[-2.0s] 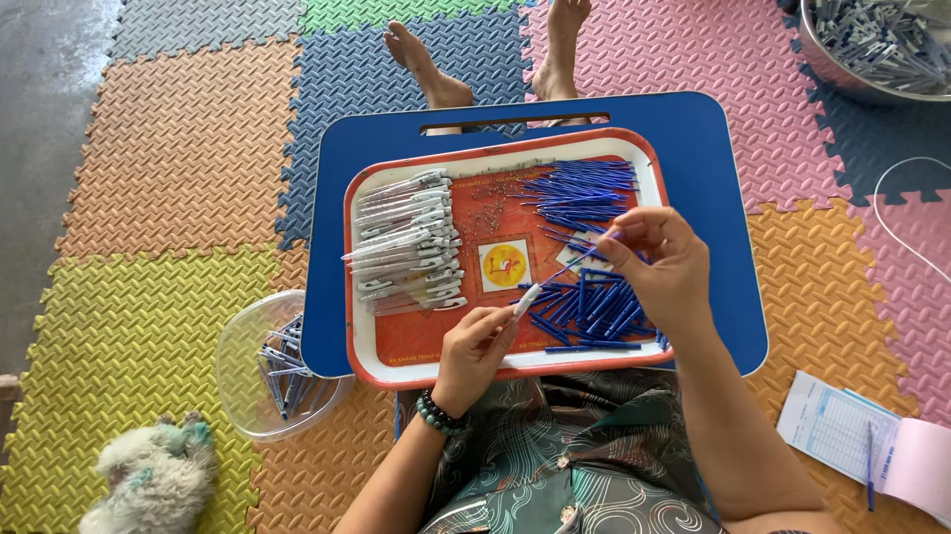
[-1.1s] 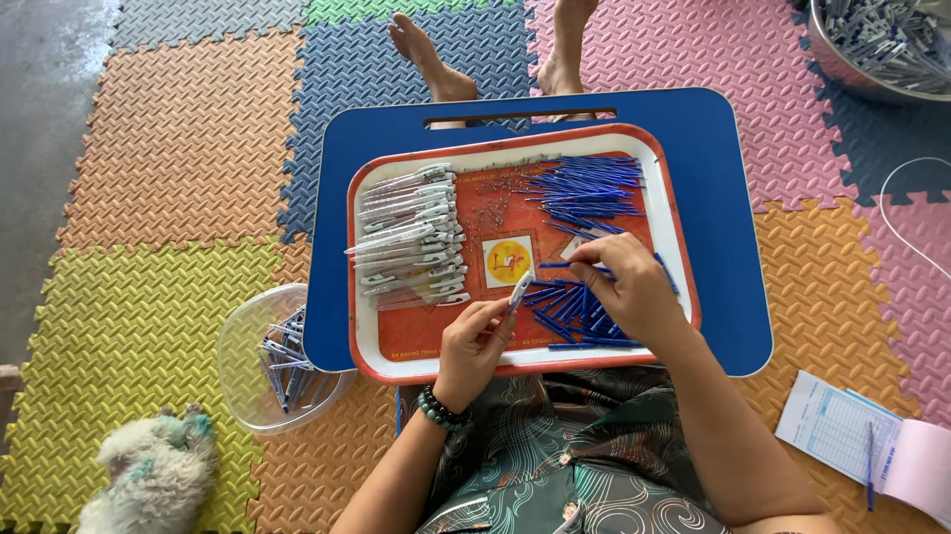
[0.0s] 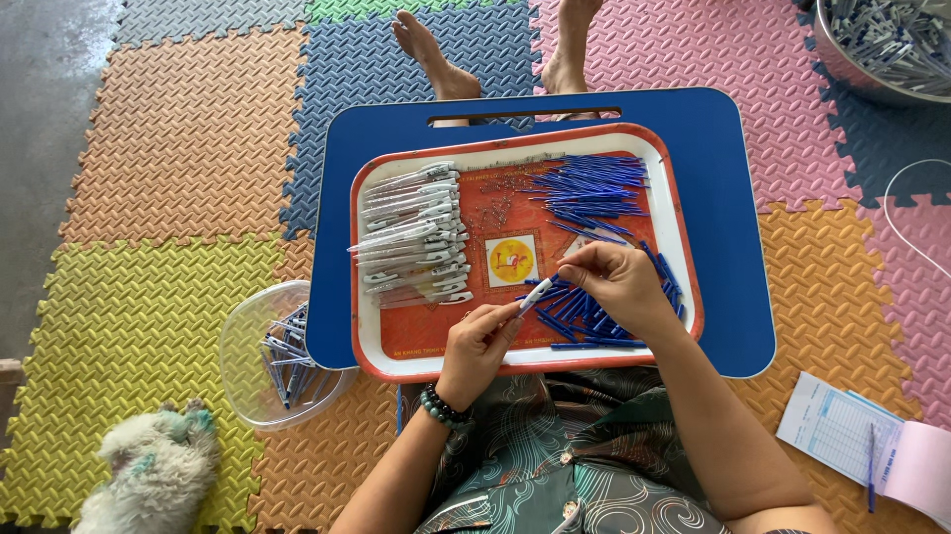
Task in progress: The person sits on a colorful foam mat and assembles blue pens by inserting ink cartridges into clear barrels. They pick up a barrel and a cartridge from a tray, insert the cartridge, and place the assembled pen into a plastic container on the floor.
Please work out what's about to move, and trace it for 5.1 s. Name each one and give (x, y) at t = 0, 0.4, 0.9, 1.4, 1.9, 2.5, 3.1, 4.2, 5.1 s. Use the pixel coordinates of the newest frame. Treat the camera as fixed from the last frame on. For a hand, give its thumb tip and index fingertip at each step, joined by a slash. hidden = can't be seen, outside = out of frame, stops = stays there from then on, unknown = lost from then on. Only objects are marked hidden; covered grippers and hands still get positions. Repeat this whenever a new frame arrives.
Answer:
clear pen barrel with white clip: (529, 300) (528, 300) (525, 294) (516, 286) (515, 290) (476, 285) (257, 336) hidden hidden
clear pen barrel with white clip: hidden hidden hidden hidden hidden hidden hidden (468, 281) (522, 299)
left hand: (519, 320)/(525, 304) (517, 319)/(522, 305) (514, 316)/(518, 303) (506, 312)/(510, 300) (505, 312)/(509, 301) (475, 315)/(479, 296) (249, 357)/(241, 344) (469, 299)/(466, 280) (522, 319)/(519, 296)
right hand: (557, 269)/(559, 264) (550, 272)/(548, 271) (549, 265)/(545, 266) (538, 283)/(547, 279) (536, 291)/(547, 279) (566, 283)/(567, 275) (614, 333)/(618, 322) (579, 285)/(574, 267) (535, 282)/(534, 275)

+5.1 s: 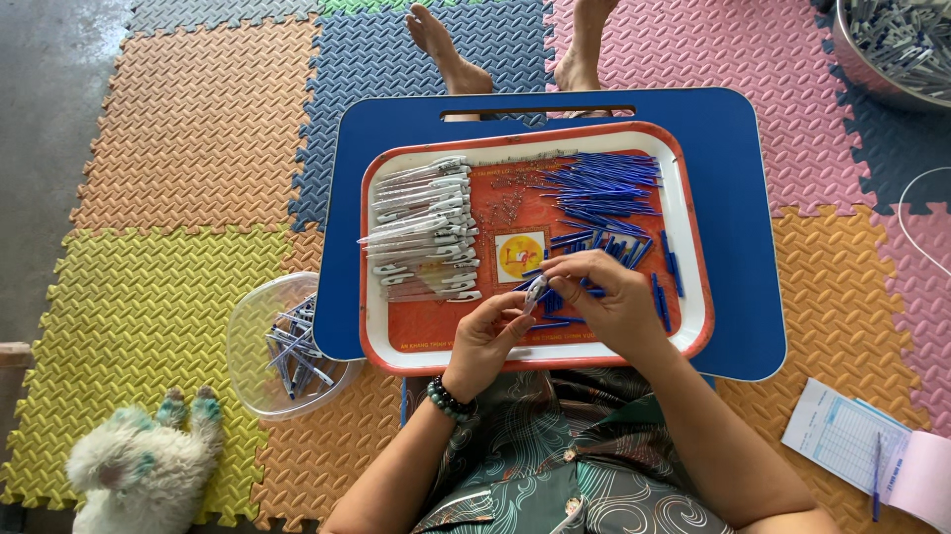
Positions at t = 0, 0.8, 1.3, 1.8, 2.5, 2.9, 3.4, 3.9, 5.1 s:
thin blue ink cartridge: hidden (605, 231) (581, 266) (593, 259) hidden hidden hidden hidden hidden
short blue pen tube: hidden (595, 310) (595, 310) (595, 310) (597, 309) (581, 283) (573, 271) stops
right hand: (548, 282)/(546, 275) (631, 245)/(637, 244) (603, 268)/(603, 265) (611, 245)/(622, 225) (605, 313)/(610, 306) (592, 287)/(590, 284) (578, 265)/(583, 249) (575, 254)/(577, 246) (574, 259)/(568, 258)

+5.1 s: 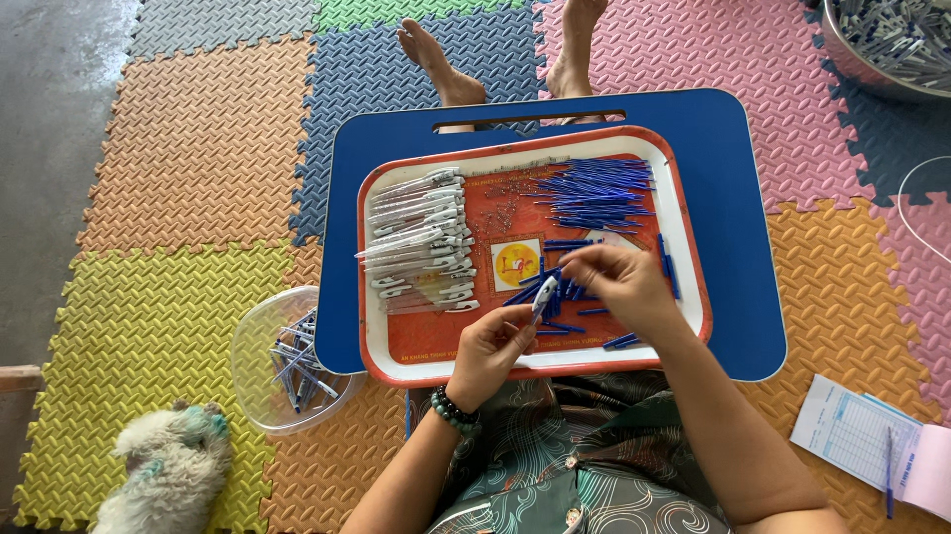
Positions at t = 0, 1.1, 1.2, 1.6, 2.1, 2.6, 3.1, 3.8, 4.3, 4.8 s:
clear pen barrel with white clip: (542, 301) (462, 311) (374, 301) hidden hidden hidden hidden hidden hidden hidden
thin blue ink cartridge: hidden hidden hidden hidden hidden hidden hidden (607, 226) (580, 267) (583, 271)
left hand: (533, 328)/(533, 308) (467, 316)/(453, 286) (392, 315)/(370, 286) (277, 340)/(257, 320) (434, 313)/(435, 306) (510, 320)/(516, 313) stops
right hand: (565, 262)/(559, 261) (585, 249)/(585, 244) (580, 245)/(578, 238) (501, 255)/(506, 249) (534, 274)/(539, 264) (552, 270)/(548, 267) (552, 282)/(545, 281) (635, 233)/(641, 232) (621, 254)/(626, 254) (628, 253)/(630, 252)

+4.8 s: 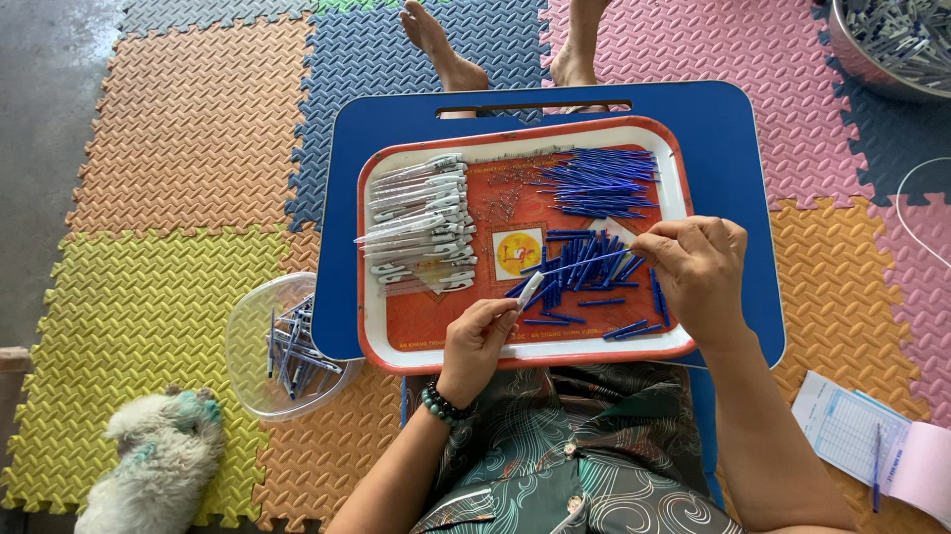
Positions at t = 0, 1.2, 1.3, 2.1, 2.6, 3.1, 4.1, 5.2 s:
short blue pen tube: hidden hidden hidden (576, 275) (561, 282) (561, 274) (553, 280) hidden
right hand: (633, 243)/(636, 243) (647, 289)/(659, 279) (648, 284)/(662, 283) (581, 272)/(581, 267) (566, 274)/(565, 273) (570, 258)/(570, 246) (551, 276)/(547, 276) (491, 259)/(498, 248)

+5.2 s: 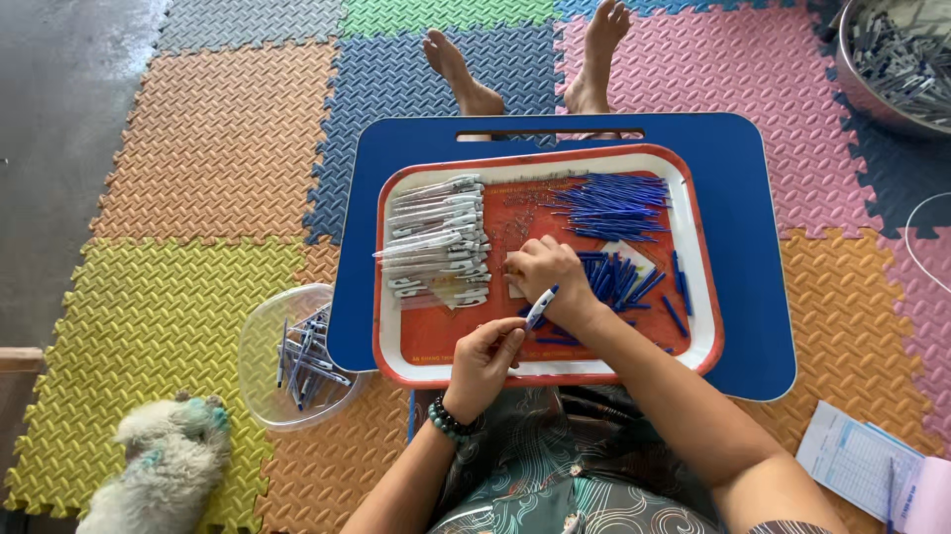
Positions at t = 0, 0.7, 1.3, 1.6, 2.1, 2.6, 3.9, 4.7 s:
clear pen barrel with white clip: (538, 310) (304, 317) hidden hidden hidden hidden hidden hidden
thin blue ink cartridge: hidden hidden hidden hidden hidden hidden (605, 250) (599, 280)
left hand: (520, 332)/(525, 323) (310, 329)/(290, 308) (452, 315)/(454, 306) (523, 327)/(527, 307) (534, 330)/(538, 311) stops
right hand: (505, 276)/(512, 265) (583, 328)/(577, 318) (581, 329)/(578, 322) (586, 309)/(585, 296) (558, 296)/(565, 283) (554, 303)/(557, 293) (638, 259)/(642, 259) (643, 268)/(644, 268)

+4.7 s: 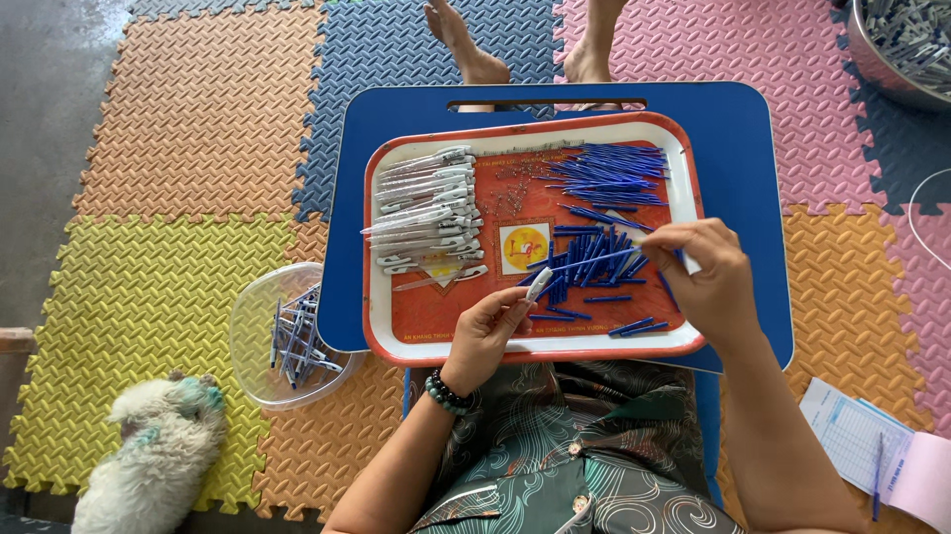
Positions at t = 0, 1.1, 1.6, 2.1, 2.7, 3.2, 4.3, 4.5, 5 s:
left hand: (523, 307)/(531, 289) (524, 309)/(533, 291) (529, 312)/(537, 297) (527, 314)/(535, 298) (526, 314)/(534, 301) (528, 314)/(535, 301) (387, 295)/(387, 280) (460, 301)/(458, 282) (474, 292)/(469, 271)
right hand: (642, 245)/(643, 244) (593, 282)/(592, 276) (585, 265)/(584, 249) (578, 257)/(576, 252) (565, 278)/(561, 276) (564, 280)/(559, 278) (497, 242)/(504, 236) (523, 268)/(532, 259) (556, 328)/(547, 316)

